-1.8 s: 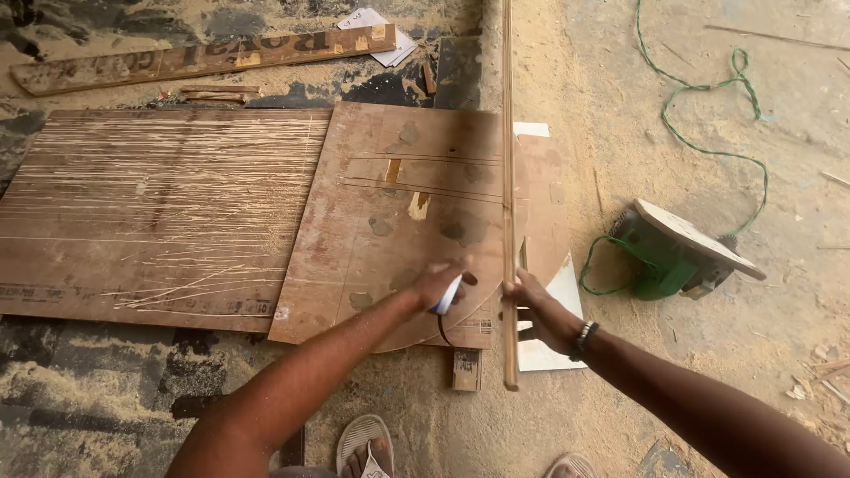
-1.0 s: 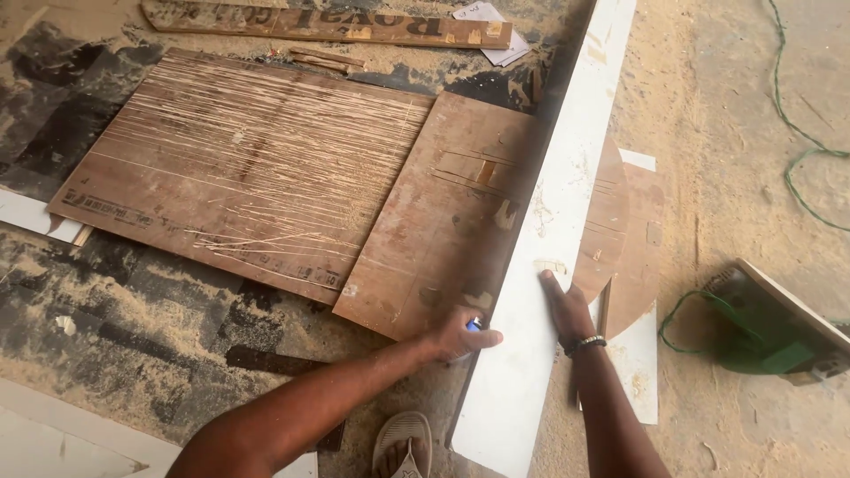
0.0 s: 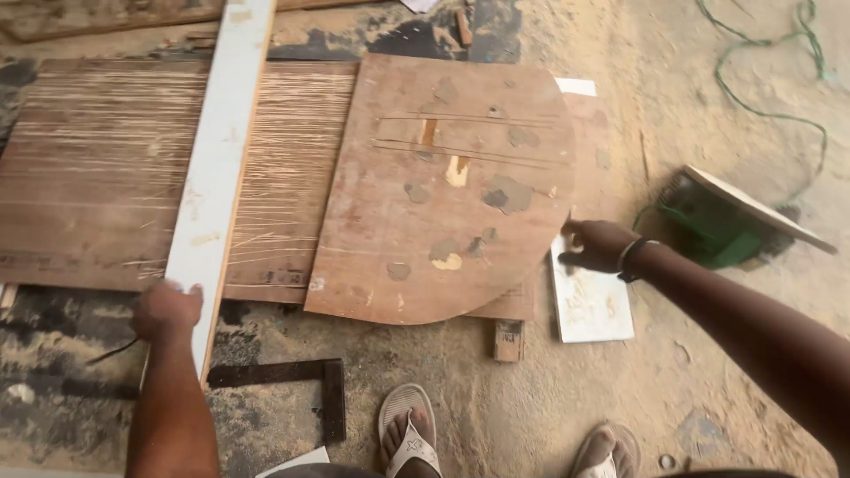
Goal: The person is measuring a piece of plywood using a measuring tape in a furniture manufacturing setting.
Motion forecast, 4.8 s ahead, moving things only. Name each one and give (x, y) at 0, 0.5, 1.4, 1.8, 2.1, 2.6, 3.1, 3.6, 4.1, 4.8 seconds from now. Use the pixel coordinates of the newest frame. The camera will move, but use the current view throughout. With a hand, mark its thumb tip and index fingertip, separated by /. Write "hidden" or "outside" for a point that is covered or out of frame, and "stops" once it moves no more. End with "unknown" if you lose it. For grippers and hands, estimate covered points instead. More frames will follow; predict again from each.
long white laminated plank: (219, 153) (270, 112) stops
blue and white tape measure: (360, 311) (395, 287) hidden hidden (408, 273) (454, 239) (448, 299) (474, 270) (486, 281) (475, 312)
small plywood offcut with angled end: (592, 159) (566, 175) (607, 145) (596, 130) (524, 180) (508, 183) (471, 221) (479, 215) (484, 217) (484, 227)
left hand: (202, 288)/(179, 291) (412, 310)/(390, 285) (407, 307)/(385, 279) (413, 300)/(392, 274) (423, 293)/(402, 277) (476, 255)/(457, 243) (480, 280)/(464, 289) (507, 261)/(486, 268) (517, 264)/(500, 275) (517, 291)/(496, 301)
right hand: (559, 258)/(564, 236) (551, 256)/(580, 277) (624, 187)/(613, 209) (626, 219)/(604, 238) (608, 256)/(615, 263) (591, 257)/(600, 254) (526, 297)/(525, 303) (521, 308)/(530, 268) (522, 305)/(521, 281) (512, 321)/(509, 301)

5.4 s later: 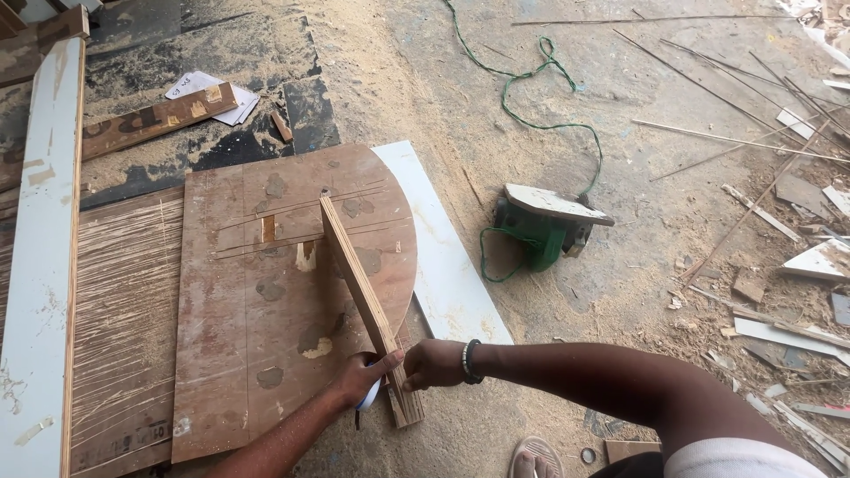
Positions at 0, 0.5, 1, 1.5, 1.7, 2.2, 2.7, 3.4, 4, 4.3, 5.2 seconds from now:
thin wood sliver: hidden hidden hidden hidden hidden hidden (427, 279) (489, 305) (545, 329) stops
right hand: (404, 388)/(415, 385) (409, 372)/(412, 380) (410, 342)/(416, 353) (442, 280)/(443, 290) (414, 317)/(419, 330) (414, 313)/(414, 320) (437, 282)/(438, 286) (521, 279)/(527, 281) (393, 382)/(397, 348) (391, 379)/(399, 355) (413, 401)/(414, 386)

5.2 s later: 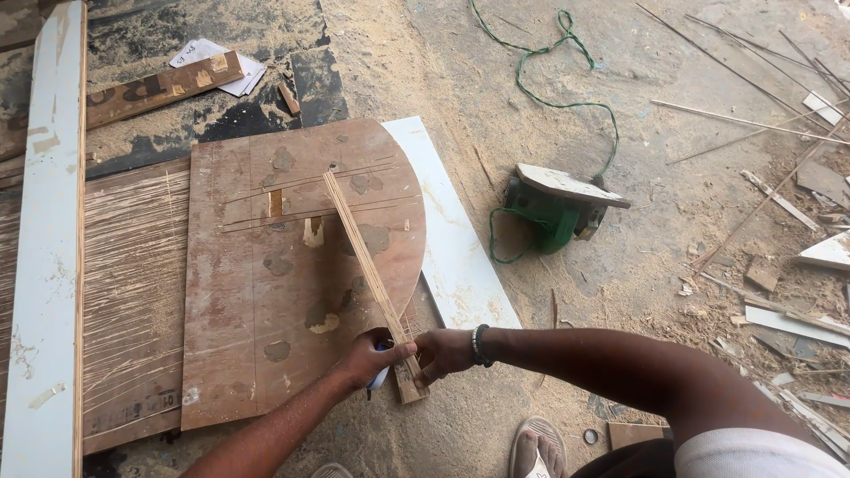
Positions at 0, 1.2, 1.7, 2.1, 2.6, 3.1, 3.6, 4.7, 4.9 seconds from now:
blue and white tape measure: (380, 373) (382, 371) (372, 366) (378, 354) (386, 342) (387, 362) (394, 363) (384, 409) (387, 414)
small plywood offcut with angled end: (372, 276) (383, 277) (391, 279) (396, 282) (398, 275) stops
left hand: (411, 349)/(399, 348) (416, 359)/(394, 351) (397, 336)/(379, 340) (399, 335)/(390, 339) (413, 342)/(384, 338) (418, 360)/(390, 341) (426, 377)/(404, 352) (422, 392)/(415, 397) (422, 391)/(415, 407)
right hand: (418, 384)/(419, 369) (407, 361)/(400, 339) (418, 328)/(423, 342) (412, 326)/(423, 335) (402, 315)/(407, 323) (411, 329)/(415, 338) (409, 344)/(429, 359) (413, 371)/(430, 386) (414, 370)/(431, 386)

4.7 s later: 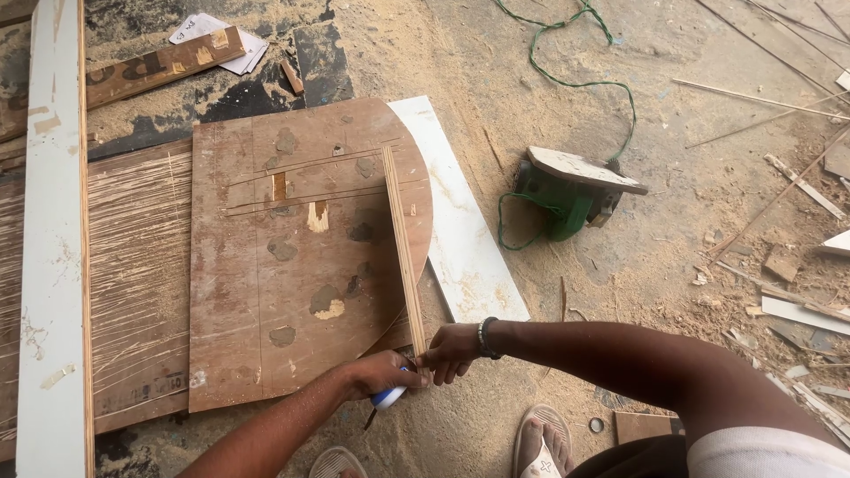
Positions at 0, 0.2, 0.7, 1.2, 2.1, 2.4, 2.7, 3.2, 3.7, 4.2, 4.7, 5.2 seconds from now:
blue and white tape measure: (389, 396) (392, 401) (397, 396) (394, 393) (398, 362) (400, 350) (401, 361) (404, 372) (400, 390) (394, 391) (386, 367) (388, 352)
left hand: (427, 381)/(420, 385) (427, 380)/(420, 395) (432, 373)/(422, 387) (431, 371)/(418, 380) (430, 361)/(413, 364) (435, 358)/(415, 337) (432, 372)/(421, 350) (438, 376)/(420, 377) (434, 368)/(425, 378) (435, 375)/(417, 386) (426, 358)/(407, 359) (422, 350)/(407, 347)
right hand: (418, 360)/(435, 375) (419, 359)/(436, 375) (419, 354)/(436, 372) (408, 337)/(432, 355) (418, 326)/(432, 342) (415, 336)/(442, 348) (414, 337)/(439, 350) (414, 346)/(440, 358) (415, 344)/(441, 359) (417, 343)/(439, 358) (417, 334)/(443, 355) (416, 333)/(438, 340)

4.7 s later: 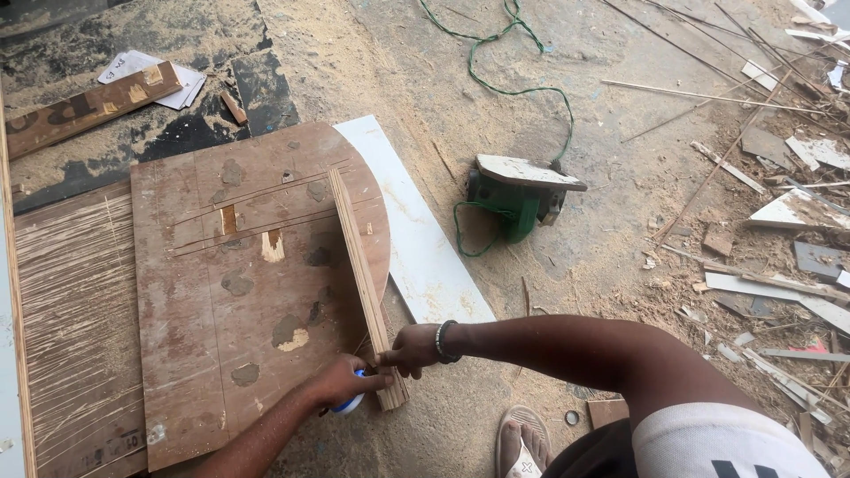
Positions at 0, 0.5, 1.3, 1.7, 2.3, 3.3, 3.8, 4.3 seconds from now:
blue and white tape measure: (349, 397) (350, 381) (350, 368) (347, 366) (352, 338) (396, 332) (424, 314) (440, 316)
left hand: (389, 382)/(372, 385) (384, 375)/(369, 373) (381, 361)/(369, 366) (380, 355)/(367, 357) (338, 293)/(363, 300) (374, 307)/(377, 325) (332, 293)/(332, 313) (395, 348)/(356, 333)
right hand: (377, 359)/(406, 376) (375, 358)/(399, 361) (374, 343)/(394, 355) (375, 339)/(392, 351) (352, 362)/(353, 303) (374, 282)/(373, 330) (403, 308)/(409, 323) (420, 312)/(425, 325)

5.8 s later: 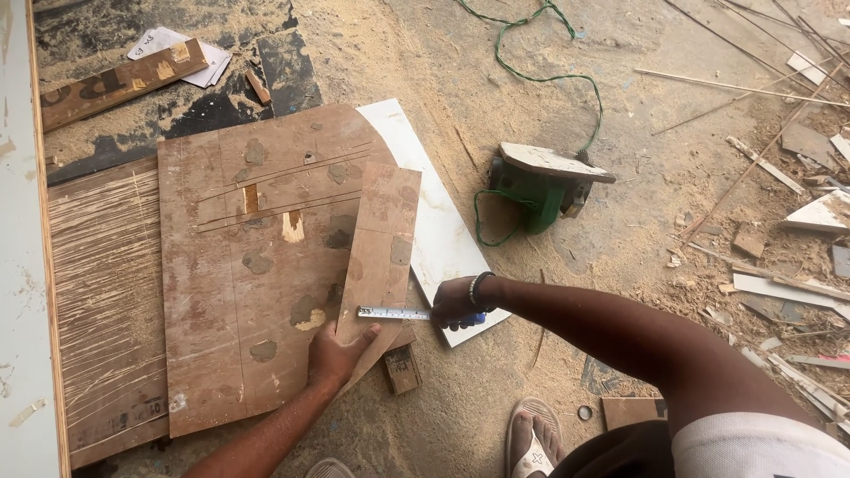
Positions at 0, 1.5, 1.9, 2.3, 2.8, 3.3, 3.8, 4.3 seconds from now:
blue and white tape measure: (465, 319) (465, 318) (449, 322) (455, 326) (458, 325) (457, 328) (487, 328) (492, 353)
small plywood offcut with angled end: (380, 266) (364, 259) (389, 262) (389, 257) (390, 252) (390, 254) (391, 309) (419, 411)
left hand: (377, 328)/(356, 333) (334, 303)/(337, 342) (344, 309)/(340, 349) (346, 306)/(344, 346) (346, 308)/(345, 347) (344, 309)/(339, 350) (351, 356)/(331, 366) (364, 428)/(346, 405)
right hand: (437, 316)/(449, 328) (438, 318)/(450, 331) (418, 318)/(433, 332) (423, 321)/(438, 334) (426, 321)/(441, 335) (425, 323)/(440, 338) (464, 339)/(475, 343) (467, 366)/(482, 371)

